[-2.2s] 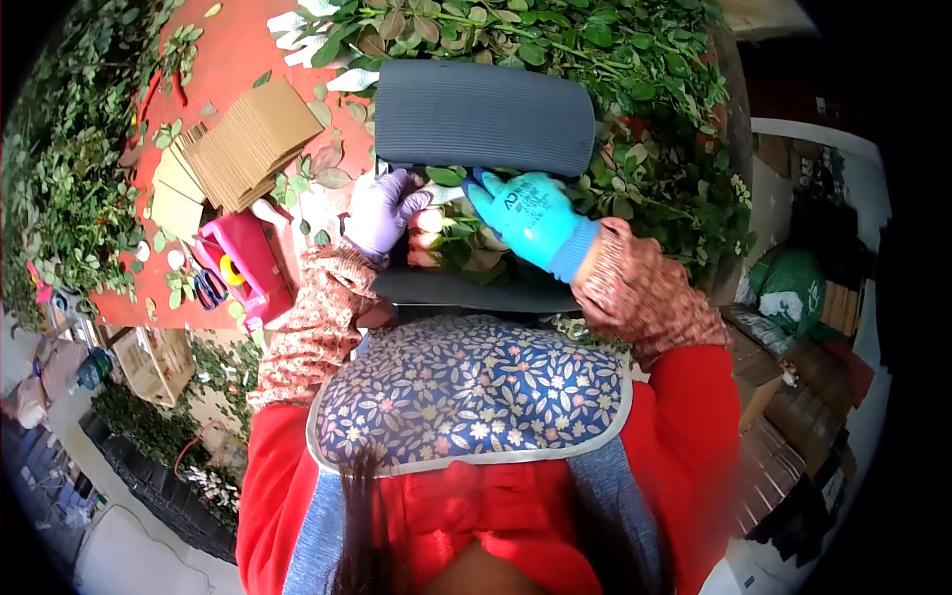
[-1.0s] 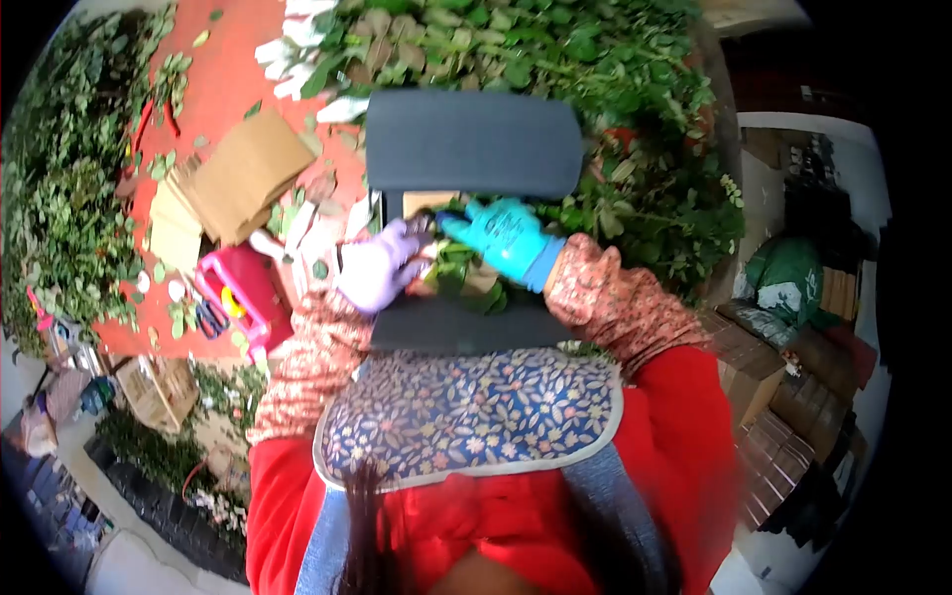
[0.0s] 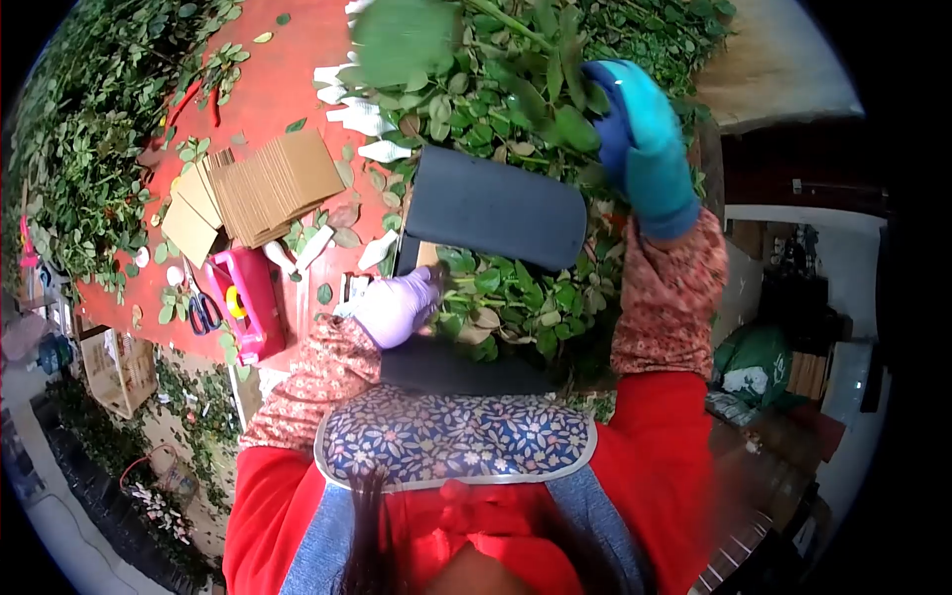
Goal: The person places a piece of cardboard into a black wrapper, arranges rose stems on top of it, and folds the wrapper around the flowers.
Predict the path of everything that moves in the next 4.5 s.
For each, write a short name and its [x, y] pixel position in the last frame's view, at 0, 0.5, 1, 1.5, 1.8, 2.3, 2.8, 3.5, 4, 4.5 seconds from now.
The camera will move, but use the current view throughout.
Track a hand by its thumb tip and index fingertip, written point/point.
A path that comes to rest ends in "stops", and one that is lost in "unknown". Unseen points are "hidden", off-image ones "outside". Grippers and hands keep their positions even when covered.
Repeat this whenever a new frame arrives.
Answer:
black corrugated wrapper: [488, 241] [488, 241] [488, 241] [488, 241] [488, 241] [488, 241] [488, 241] [488, 241] [495, 228] [470, 335]
leafy rose stem: [538, 52] [516, 264] [514, 263] [466, 254] [460, 255] [455, 255] [450, 255] [453, 256] [506, 269] hidden
white mesh bud sleeve: hidden [427, 248] [431, 249] [436, 248] [433, 248] [373, 250] [377, 255] hidden hidden hidden
left hand: [431, 300]/[441, 283] [425, 295]/[434, 273] [427, 293]/[440, 274] [421, 286]/[430, 274] [419, 245]/[413, 243] [354, 246]/[340, 249] [428, 299]/[436, 277] [438, 311]/[442, 265] [432, 310]/[436, 265] [417, 295]/[428, 260]
right hand: [595, 106]/[586, 63] [575, 278]/[568, 264] [578, 259]/[573, 236] [473, 261]/[468, 244] [472, 260]/[463, 240] [472, 263]/[468, 241] [466, 263]/[462, 242] [466, 265]/[465, 241] [582, 201]/[588, 171] [491, 271]/[478, 249]

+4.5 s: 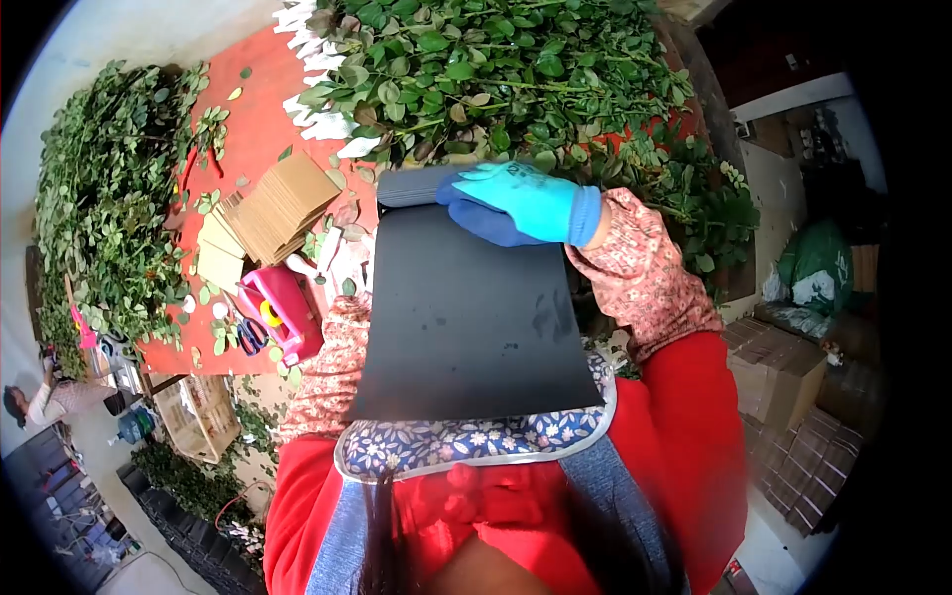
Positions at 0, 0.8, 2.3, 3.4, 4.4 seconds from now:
black corrugated wrapper: [469, 290] [440, 261] [502, 229] [482, 323] [482, 323]
brown cardboard piece: [299, 189] [295, 187] [443, 253] [451, 254] [440, 247]
leafy rose stem: hidden hidden hidden [447, 90] [549, 278]
left hand: [427, 269]/[428, 234] [303, 221]/[264, 219] [416, 276]/[408, 218] [417, 272]/[419, 216] [424, 278]/[426, 236]
right hand: [466, 220]/[450, 203] [468, 270]/[453, 233] [454, 290]/[439, 252] [434, 74]/[439, 66] [607, 277]/[593, 271]

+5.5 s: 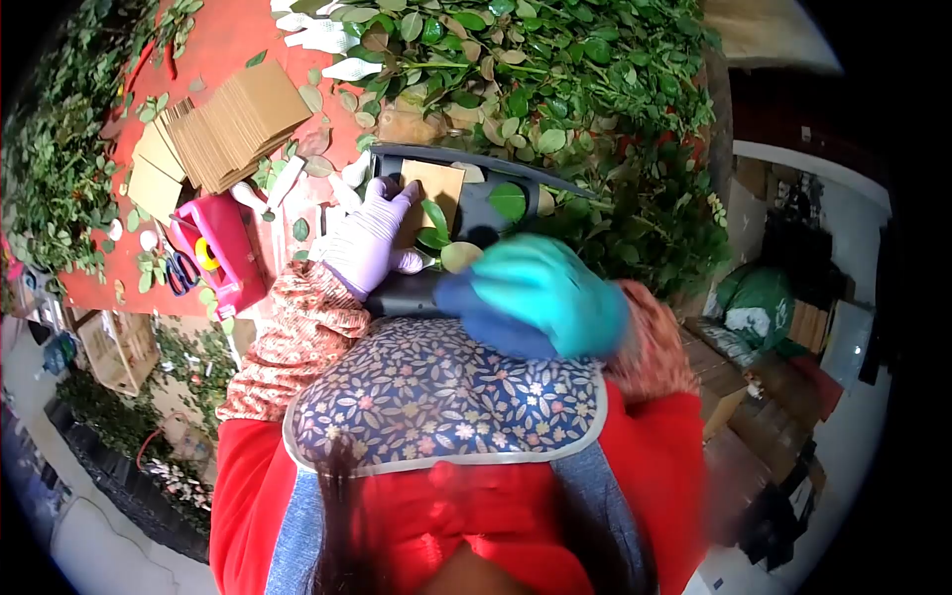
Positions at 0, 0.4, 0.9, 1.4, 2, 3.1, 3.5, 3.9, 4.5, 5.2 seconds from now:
leafy rose stem: [461, 256] [477, 264] [460, 264] [467, 259] [434, 259] [505, 267] stops
leafy rose stem: hidden hidden hidden hidden hidden [476, 68] [511, 108] [532, 226] [520, 251] [520, 251]
leafy rose stem: hidden hidden hidden hidden hidden hidden hidden [474, 137] [474, 137] [440, 122]
white mesh bud sleeve: hidden hidden hidden hidden hidden [353, 70] [301, 124] [438, 217] hidden hidden
left hand: [407, 257]/[416, 189] [418, 268]/[405, 213] [420, 268]/[411, 217] [415, 261]/[415, 199] [407, 255]/[414, 199] [412, 255]/[407, 211] [414, 245]/[412, 206] [408, 249]/[411, 188] [407, 259]/[414, 225] [412, 250]/[421, 223]
right hand: [477, 314]/[458, 286] [444, 224]/[438, 211] [453, 228]/[438, 210] [456, 222]/[443, 205] [446, 266]/[458, 258] [527, 76]/[520, 60] [613, 133]/[606, 94] [600, 239]/[592, 232] [601, 186]/[599, 163] [478, 134]/[447, 121]

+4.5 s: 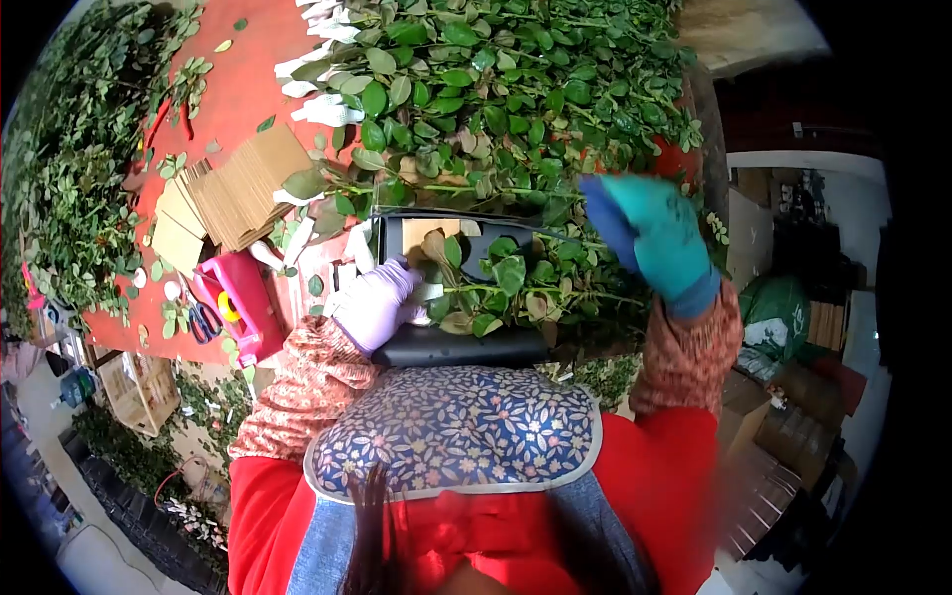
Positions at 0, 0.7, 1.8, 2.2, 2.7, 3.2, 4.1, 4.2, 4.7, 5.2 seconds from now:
leafy rose stem: [469, 189] [436, 180] [555, 312] [524, 256] [514, 268] [520, 269] [534, 272] stops
left hand: [413, 311]/[417, 280] [417, 303]/[423, 277] [419, 282]/[430, 275] [414, 306]/[425, 275] [413, 300]/[433, 257] [413, 301]/[423, 262] [419, 288]/[426, 269] [414, 293]/[427, 268] [419, 304]/[421, 262] [423, 309]/[425, 266]
right hand: [581, 229]/[578, 206] [472, 189]/[443, 178] [632, 315]/[613, 297] [599, 271]/[583, 256] [580, 275]/[565, 265] [458, 300]/[442, 263] [483, 19]/[481, 8] [491, 17]/[488, 4] outside outside

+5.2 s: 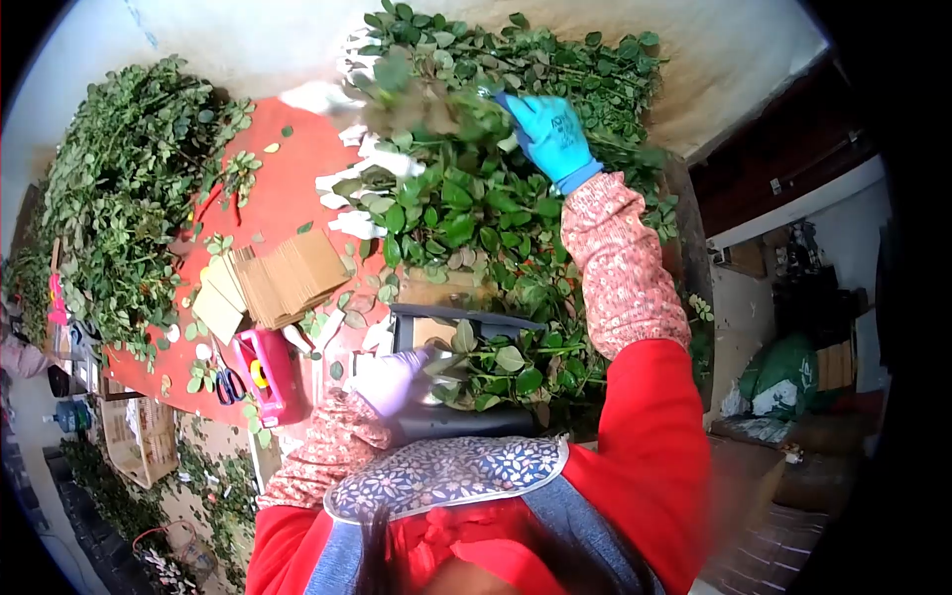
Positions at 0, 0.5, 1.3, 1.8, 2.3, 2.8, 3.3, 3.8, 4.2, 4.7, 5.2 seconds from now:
leafy rose stem: [454, 98] [384, 119] [508, 342] [517, 349] [502, 350] hidden hidden hidden hidden hidden hidden
leafy rose stem: hidden hidden [490, 199] [490, 199] [491, 217] [489, 269] [514, 324] [475, 342] [472, 331] [469, 332] [464, 331]
white mesh bud sleeve: hidden hidden [390, 211] [390, 211] [398, 223] [370, 264] [441, 311] [434, 325] [434, 325] [434, 325] [392, 327]
left hand: [429, 389]/[432, 355] [426, 387]/[430, 352] [421, 379]/[427, 352] [425, 380]/[427, 356] [429, 371]/[434, 339] [434, 358]/[432, 333] [419, 362]/[425, 331] [427, 356]/[429, 339] [433, 374]/[441, 344] [401, 344]/[399, 328] [374, 330]/[374, 331]
right hand: [516, 126]/[503, 105] [490, 156]/[466, 128] [576, 342]/[558, 326] [571, 355]/[559, 341] [496, 220]/[495, 208] [562, 294]/[533, 267] [539, 329]/[538, 325] [503, 361]/[493, 333] [481, 337]/[475, 319] [472, 337]/[464, 322] [476, 343]/[468, 321]

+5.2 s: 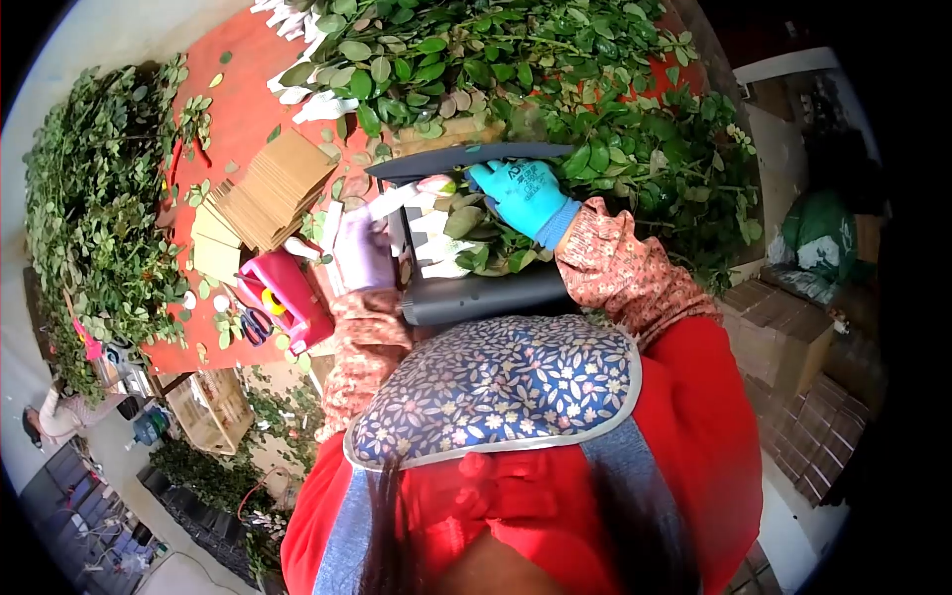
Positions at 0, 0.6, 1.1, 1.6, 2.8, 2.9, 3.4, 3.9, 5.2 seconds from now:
leafy rose stem: [506, 262] [506, 262] [506, 262] [506, 262] [506, 262] [506, 262] [506, 262] [462, 262] [462, 267]
white mesh bud sleeve: [436, 248] [417, 249] hidden hidden hidden hidden hidden hidden hidden
left hand: [370, 211]/[371, 212] [382, 203]/[386, 207] [423, 225]/[422, 222] [390, 251]/[385, 246] [394, 236]/[383, 235] [382, 235]/[372, 235] [353, 348]/[342, 357] [424, 276]/[417, 276] [437, 298]/[443, 278]
right hand: [493, 192]/[477, 169] [486, 188]/[475, 170] [484, 220]/[472, 200] [486, 246]/[479, 224] [486, 244]/[474, 226] [486, 243]/[473, 226] [473, 267]/[453, 249] [475, 263]/[468, 261] [480, 265]/[490, 258]

